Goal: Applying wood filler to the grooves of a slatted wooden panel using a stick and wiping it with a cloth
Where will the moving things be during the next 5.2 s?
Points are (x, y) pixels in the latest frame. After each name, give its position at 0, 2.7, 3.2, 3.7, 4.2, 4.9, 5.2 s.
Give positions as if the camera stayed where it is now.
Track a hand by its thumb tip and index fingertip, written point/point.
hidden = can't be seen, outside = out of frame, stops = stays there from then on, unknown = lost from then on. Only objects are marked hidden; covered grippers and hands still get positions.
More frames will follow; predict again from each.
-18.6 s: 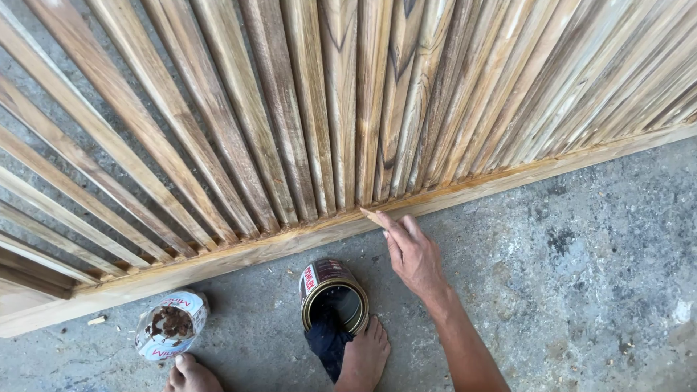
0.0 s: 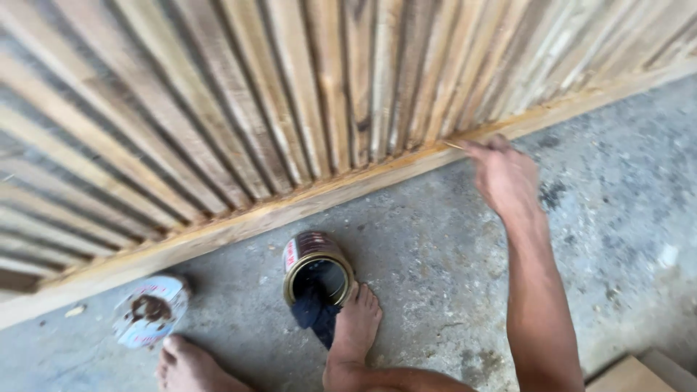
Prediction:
small wooden stick: (454, 145) hidden hidden (408, 231) (304, 238) (305, 222) (304, 220)

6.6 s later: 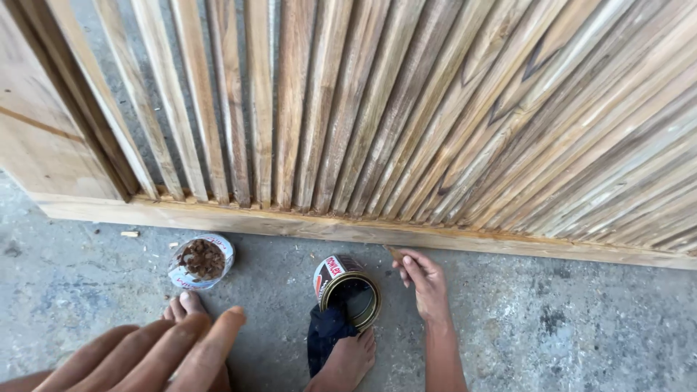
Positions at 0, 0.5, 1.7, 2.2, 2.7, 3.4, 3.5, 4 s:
small wooden stick: (392, 253) (391, 265) (423, 292) stops
dark blue cloth: (327, 330) (327, 330) (327, 330) hidden hidden (297, 321) (285, 322) (295, 327)
left hand: (216, 369)/(230, 318) (191, 351)/(203, 322) (269, 377)/(274, 321) unknown
right hand: (406, 263)/(401, 251) (387, 272)/(391, 256) (370, 346)/(366, 338) unknown

